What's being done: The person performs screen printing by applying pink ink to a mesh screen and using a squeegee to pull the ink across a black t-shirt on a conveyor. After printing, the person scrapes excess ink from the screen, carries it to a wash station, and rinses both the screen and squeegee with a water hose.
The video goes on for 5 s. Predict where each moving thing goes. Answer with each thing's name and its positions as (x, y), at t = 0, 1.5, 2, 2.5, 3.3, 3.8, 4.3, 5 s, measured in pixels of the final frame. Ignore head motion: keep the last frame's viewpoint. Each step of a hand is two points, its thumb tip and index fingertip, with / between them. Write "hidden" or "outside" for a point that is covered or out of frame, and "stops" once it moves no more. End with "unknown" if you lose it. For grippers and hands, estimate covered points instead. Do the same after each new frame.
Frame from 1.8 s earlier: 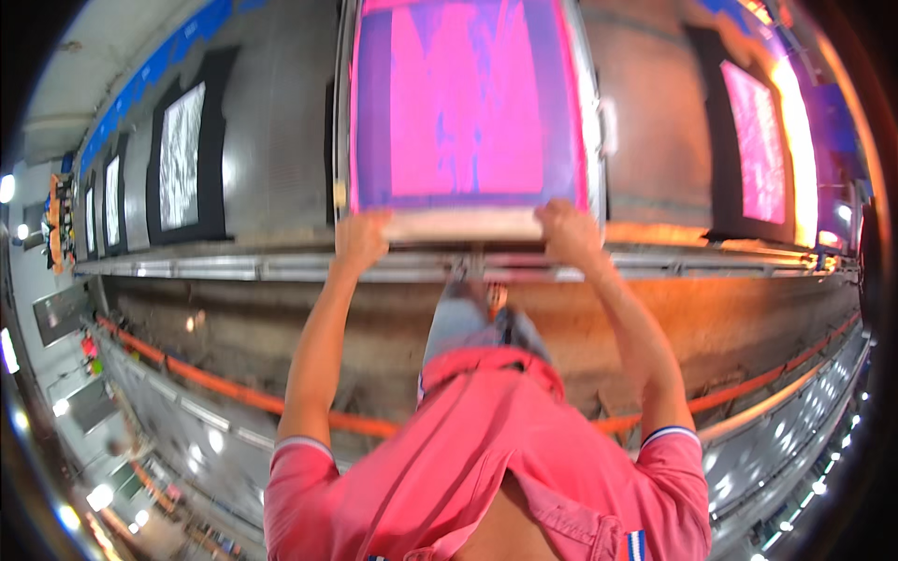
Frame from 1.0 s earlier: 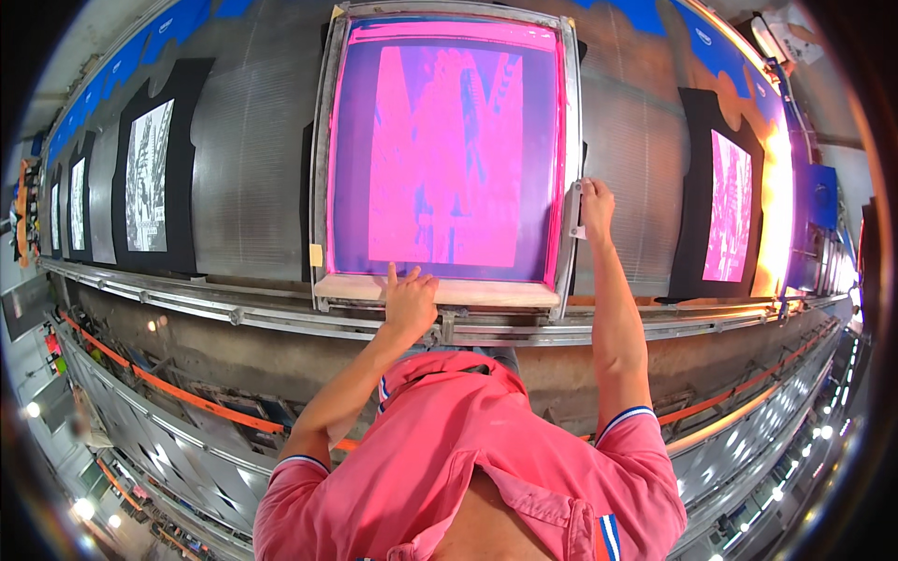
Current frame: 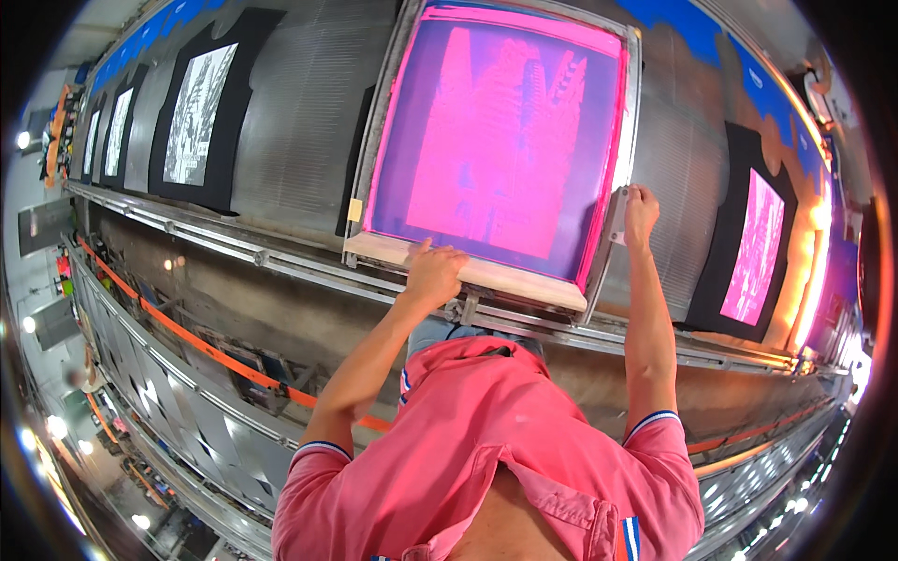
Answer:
metal-framed pink mesh printing screen: (495, 143) (199, 113) (214, 114) (232, 122) stops
wooden squeegee: (466, 271) (187, 200) (190, 209) (195, 222) (231, 73) (255, 36) (250, 85) (201, 210)
left hand: (450, 277)/(465, 260) (180, 202)/(187, 195) (180, 210)/(187, 203) (182, 225)/(188, 212) (222, 78)/(228, 71) (245, 39)/(253, 33) (241, 81)/(252, 79) (198, 213)/(204, 199)
right hand: (634, 187)/(632, 187) (265, 111)/(274, 109) (271, 121)/(282, 123) (275, 124)/(289, 127) (281, 136)/(294, 142) (272, 140)/(283, 144) (274, 134)/(288, 139) (284, 117)/(302, 124)

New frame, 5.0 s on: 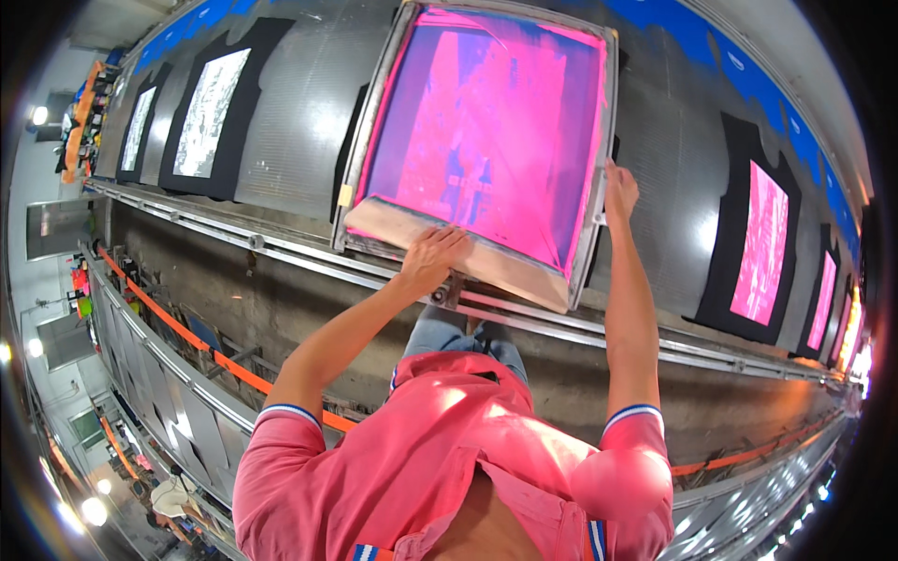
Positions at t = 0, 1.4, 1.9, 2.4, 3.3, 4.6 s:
wooden squeegee: (459, 254) (481, 141) (506, 19) (500, 69) (456, 261) (505, 49)
left hand: (449, 257)/(467, 237) (466, 132)/(469, 133) (444, 14)/(447, 9) (418, 61)/(436, 52) (378, 244)/(392, 230) (417, 39)/(435, 31)
right hand: (610, 162)/(612, 172) (584, 132)/(585, 128) (591, 43)/(587, 38) (587, 93)/(578, 84) (538, 288)/(535, 264) (588, 72)/(575, 61)

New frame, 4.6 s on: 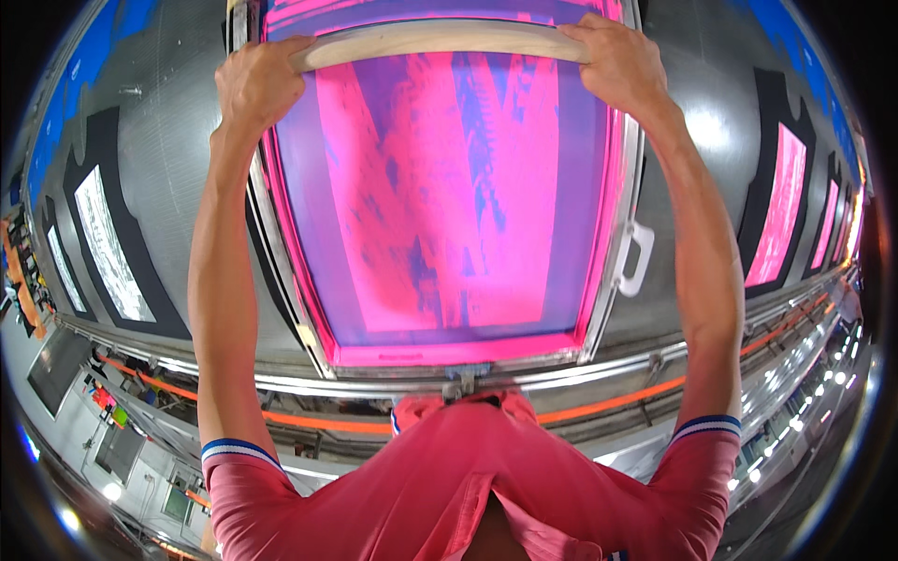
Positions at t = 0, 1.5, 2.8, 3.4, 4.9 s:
metal-framed pink mesh printing screen: (446, 175) (439, 162) (418, 176) (180, 213) (139, 211)
wooden squeegee: (442, 39) (450, 348) (430, 359) (235, 340) (161, 311)
left hand: (283, 73)/(307, 39) (432, 357)/(437, 333) (405, 366)/(418, 350) (226, 341)/(227, 332) (151, 318)/(153, 306)
right hand: (596, 59)/(568, 33) (631, 201)/(633, 184) (664, 221)/(659, 206) (299, 184)/(318, 159) (166, 224)/(179, 215)

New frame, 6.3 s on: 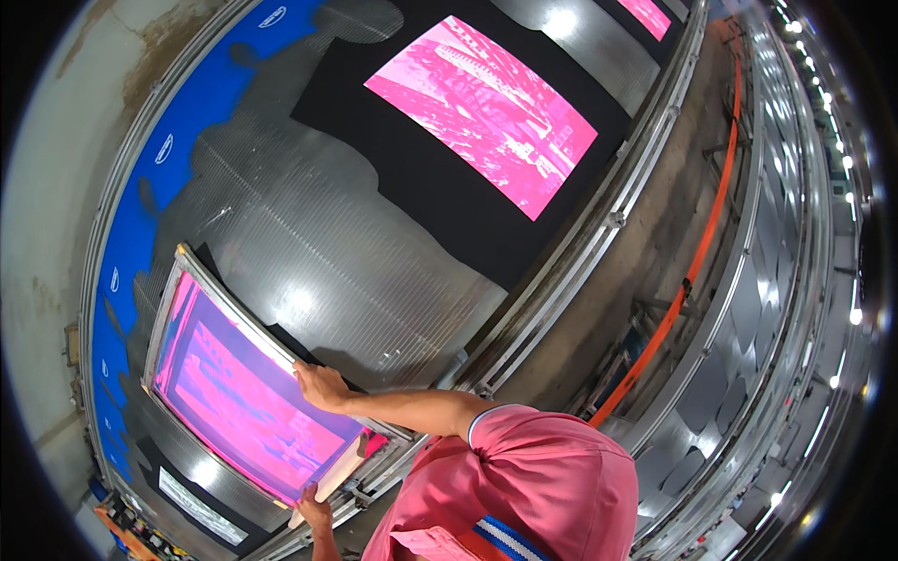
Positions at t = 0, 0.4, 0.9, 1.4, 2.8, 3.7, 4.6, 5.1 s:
metal-framed pink mesh printing screen: (253, 393) (256, 380) (264, 377) (267, 395) stops
wooden squeegee: (334, 477) (331, 470) (333, 447) (279, 431) (259, 428) (347, 488) (174, 348) (240, 417)
left hand: (322, 493)/(317, 485) (323, 491)/(317, 477) (329, 462)/(323, 457) (272, 446)/(274, 436) (241, 461)/(237, 444) (324, 511)/(314, 498) (160, 391)/(158, 378) (222, 450)/(217, 433)
right hand: (299, 375)/(298, 368) (300, 365)/(297, 357) (309, 342)/(307, 333) (265, 365)/(264, 349) (287, 388)/(277, 386) (389, 461)/(370, 457) (185, 290)/(182, 287) (266, 374)/(255, 370)

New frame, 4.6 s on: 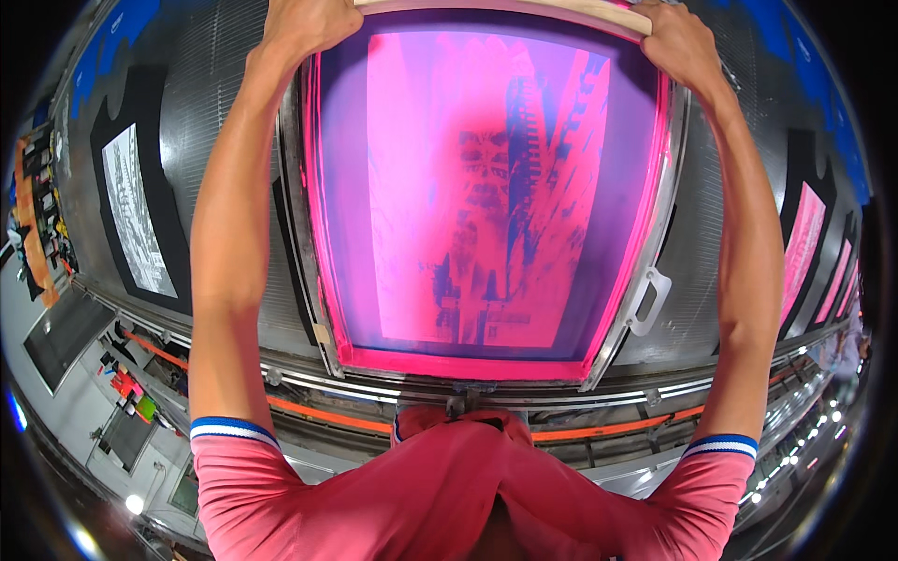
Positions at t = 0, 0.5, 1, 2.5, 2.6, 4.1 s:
metal-framed pink mesh printing screen: (484, 182) (484, 182) (484, 182) (477, 183) (478, 184) (252, 196)
wooden squeegee: (498, 4) (484, 200) (465, 362) (464, 356) (464, 357) (290, 343)
left hand: (343, 4)/outside (338, 194)/(363, 161) (367, 351)/(382, 332) (429, 364)/(444, 345) (430, 364)/(444, 345) (268, 341)/(271, 327)
right hand: (653, 34)/(629, 14) (623, 228)/(606, 200) (560, 370)/(555, 359) (646, 235)/(647, 226) (647, 235)/(647, 227) (447, 259)/(482, 234)

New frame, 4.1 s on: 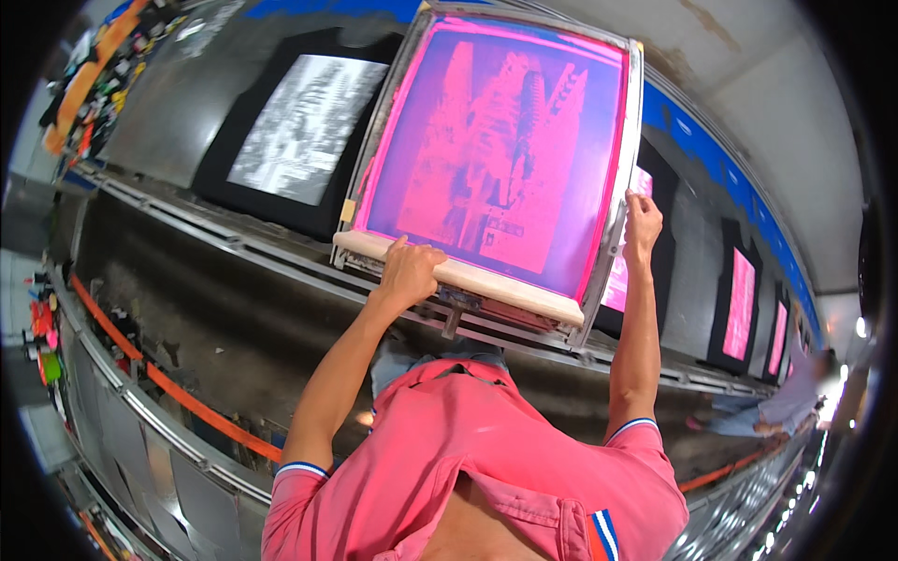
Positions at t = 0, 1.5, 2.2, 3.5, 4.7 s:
metal-framed pink mesh printing screen: (494, 157) (313, 133) (316, 130) (307, 132) (307, 132)
wooden squeegee: (459, 278) (265, 211) (282, 203) (331, 62) (259, 221)
left hand: (428, 274)/(442, 260) (239, 208)/(251, 202) (254, 202)/(259, 196) (284, 62)/(293, 60) (215, 214)/(225, 200)
right hand: (628, 193)/(629, 197) (398, 142)/(400, 146) (396, 145)/(398, 149) (390, 68)/(386, 65) (313, 233)/(310, 225)

